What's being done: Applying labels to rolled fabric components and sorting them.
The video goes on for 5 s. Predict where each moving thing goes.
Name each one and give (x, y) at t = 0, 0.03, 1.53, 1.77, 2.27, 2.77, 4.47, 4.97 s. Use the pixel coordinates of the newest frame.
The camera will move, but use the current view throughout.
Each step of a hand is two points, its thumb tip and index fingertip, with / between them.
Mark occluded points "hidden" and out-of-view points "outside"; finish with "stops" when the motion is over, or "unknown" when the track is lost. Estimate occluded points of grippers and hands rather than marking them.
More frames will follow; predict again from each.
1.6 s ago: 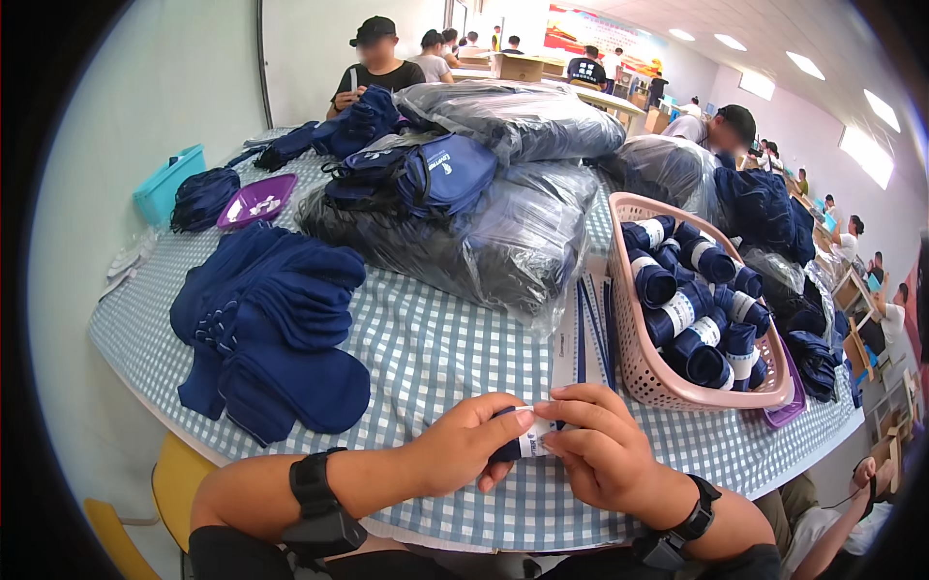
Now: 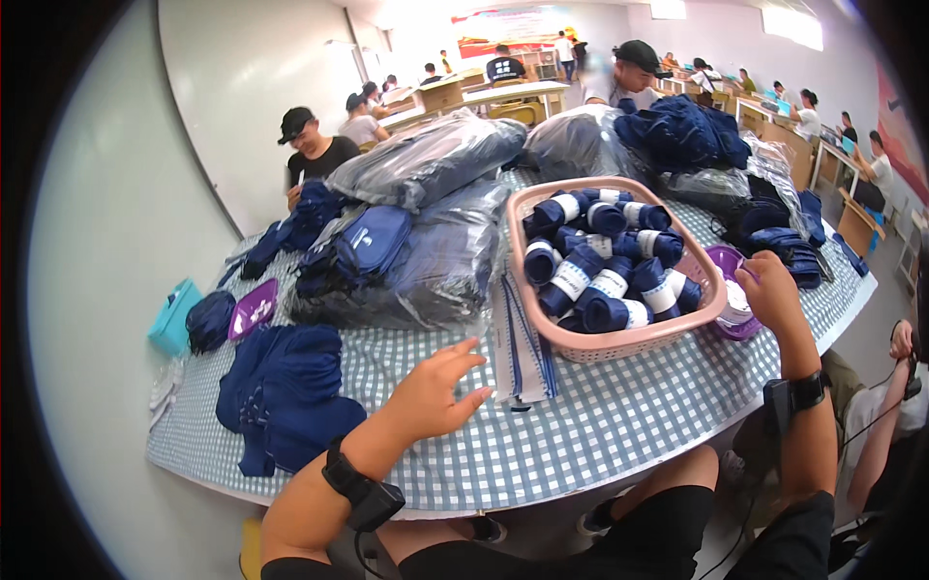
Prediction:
navy socks with grip sole: (308, 429) (308, 429) (308, 429) (308, 429) (332, 418) (338, 418) hidden (445, 417)
left hand: (485, 388)/(479, 356) (485, 396)/(480, 364) (344, 434)/(343, 426) (333, 421)/(334, 417) (291, 389)/(292, 380) (308, 397)/(301, 376) unknown
right hand: (744, 271)/(749, 264) (742, 271)/(748, 260) (491, 502)/(491, 496) (490, 502)/(490, 495) (470, 494)/(482, 488) (461, 491)/(478, 482) (455, 464)/(447, 430) (440, 473)/(421, 446)

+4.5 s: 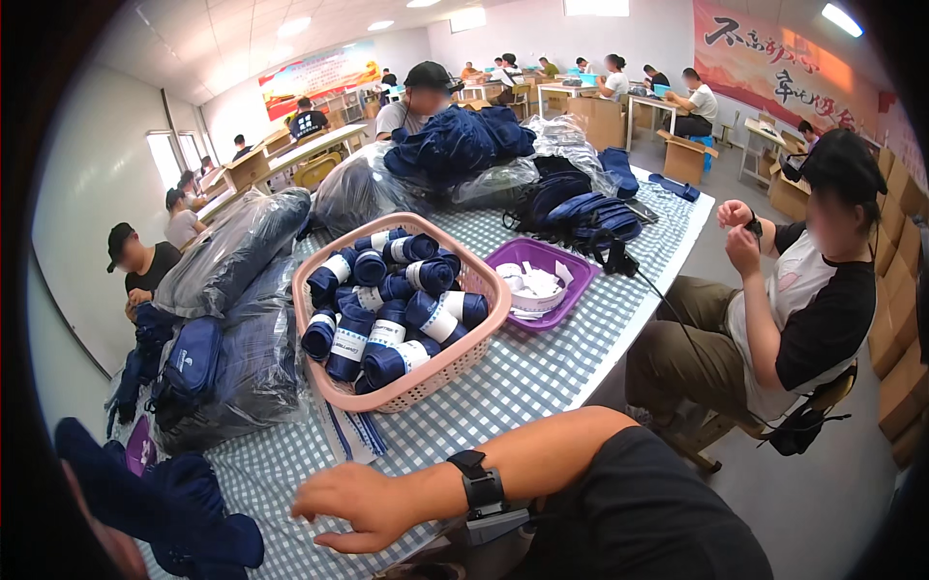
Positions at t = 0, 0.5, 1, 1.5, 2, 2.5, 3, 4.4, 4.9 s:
navy socks with grip sole: hidden (285, 510) (327, 496) (326, 496) (327, 497) (324, 498) (327, 499) (316, 490) (331, 511)
right hand: (327, 542)/(305, 516) (315, 555)/(296, 536) (376, 551)/(335, 509) (393, 543)/(365, 533) (387, 546)/(362, 538) (391, 540)/(357, 534) (385, 535)/(359, 526) (378, 546)/(353, 527) (398, 558)/(372, 551)

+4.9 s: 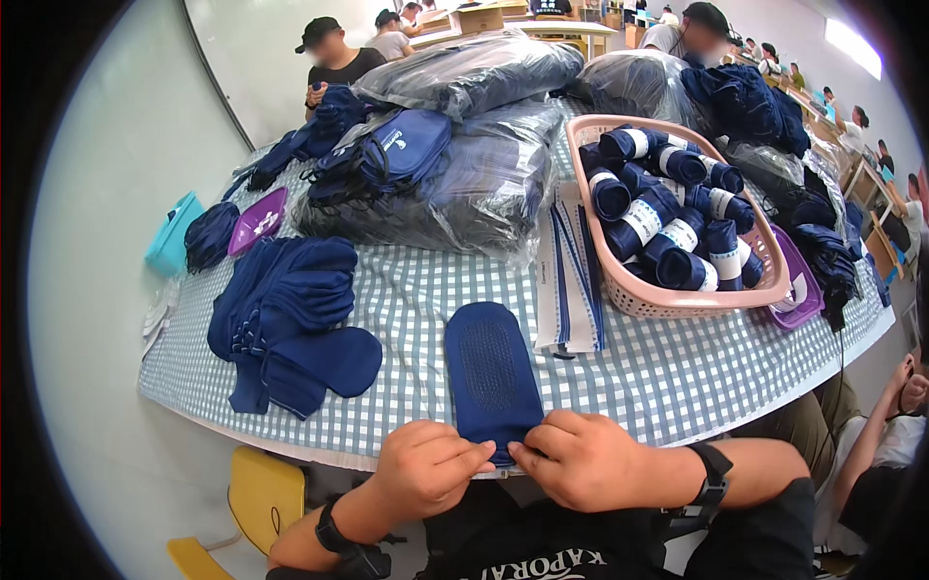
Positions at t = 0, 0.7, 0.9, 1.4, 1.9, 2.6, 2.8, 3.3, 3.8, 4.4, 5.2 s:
navy socks with grip sole: (492, 380) (495, 387) (494, 386) (489, 388) (492, 396) (476, 359) (473, 355) (485, 347) (501, 355) (494, 362) (475, 378)
left hand: (489, 464)/(490, 449) (482, 452)/(472, 451) (482, 451)/(470, 444) (492, 479)/(472, 457) (475, 470)/(460, 449) (446, 420)/(420, 410) (440, 412)/(413, 406) (439, 403)/(423, 398) (471, 443)/(476, 422) (473, 446)/(467, 418) (456, 433)/(443, 421)
right hand: (534, 465)/(516, 446) (534, 447)/(531, 439) (535, 449)/(528, 443) (523, 483)/(526, 459) (508, 489)/(515, 470) (472, 427)/(488, 424) (472, 426)/(487, 422) (478, 402)/(491, 400) (478, 448)/(496, 439) (482, 461)/(502, 448) (487, 431)/(505, 435)

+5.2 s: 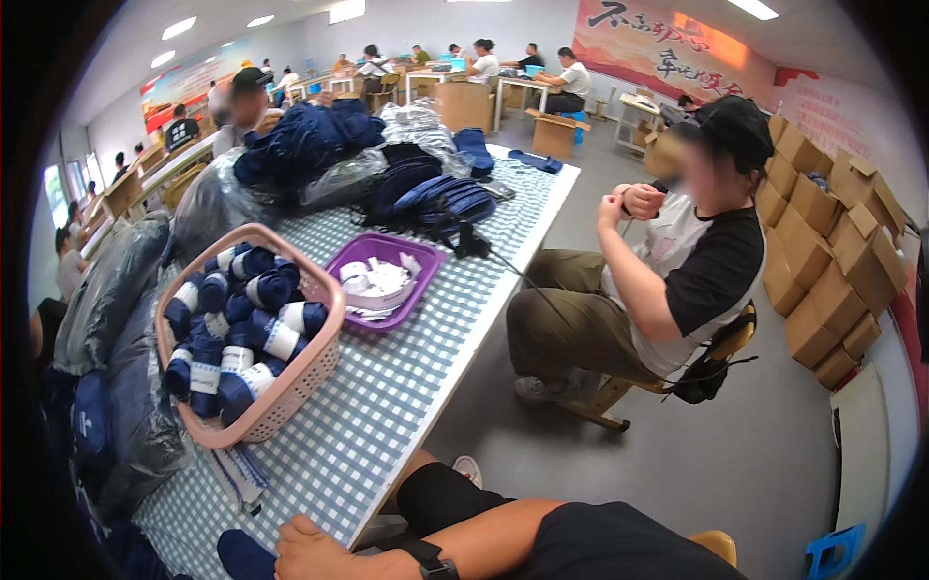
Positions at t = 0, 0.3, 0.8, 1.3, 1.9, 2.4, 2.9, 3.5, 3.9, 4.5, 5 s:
navy socks with grip sole: (247, 557) (262, 567) (264, 569) (277, 576) (278, 579) (278, 579) outside outside outside stops
right hand: outside/(304, 576) (296, 572)/(297, 561) outside/(307, 578) outside/(317, 579) outside/(325, 575) (298, 573)/(324, 570) (294, 574)/(295, 564) outside/(303, 577) outside (300, 571)/(324, 569) outside/(292, 576)

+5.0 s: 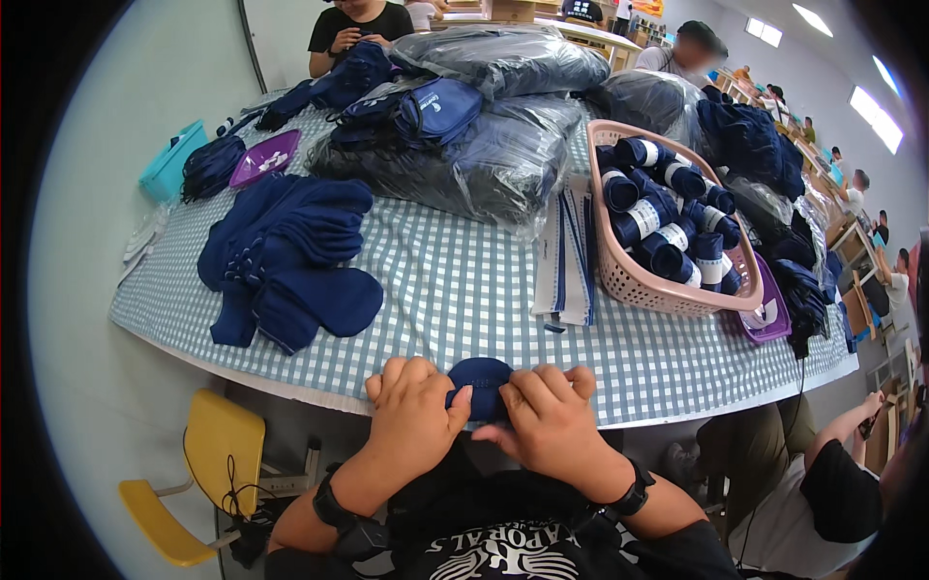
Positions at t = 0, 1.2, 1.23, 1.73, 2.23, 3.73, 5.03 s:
navy socks with grip sole: (480, 391) (475, 408) (473, 408) (449, 411) hidden (513, 460) (547, 342)
left hand: (468, 397)/(446, 398) (466, 403)/(446, 409) (465, 401)/(445, 408) (447, 395)/(435, 400) (426, 409)/(406, 411) (523, 493)/(554, 498) (484, 276)/(506, 221)
right hand: (490, 419)/(507, 394) (494, 386)/(519, 412) (493, 385)/(520, 411) (455, 434)/(471, 394) (442, 418)/(459, 415) (505, 490)/(519, 453) (530, 374)/(538, 357)

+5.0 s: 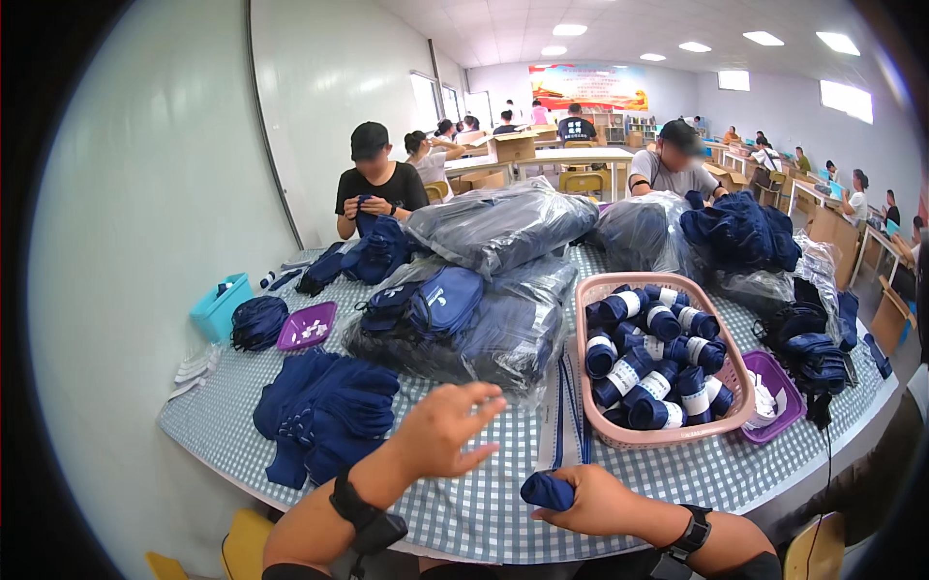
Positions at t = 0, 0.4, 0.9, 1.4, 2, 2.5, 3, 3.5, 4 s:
navy socks with grip sole: (549, 492) (552, 489) (539, 489) (534, 489) (532, 491) (531, 495) (541, 496) (531, 496) (525, 492)
navy eye mask with white logo: (447, 297) (447, 297) (447, 297) (447, 297) (451, 292) (463, 292) (454, 289) (462, 263) (438, 201)
left hand: (490, 446)/(501, 403) (438, 342)/(439, 307) (446, 335)/(439, 302) (450, 332)/(442, 298) (444, 324)/(442, 297) (448, 321)/(448, 300) (449, 307)/(447, 313) (434, 278)/(426, 278) (390, 216)/(381, 217)

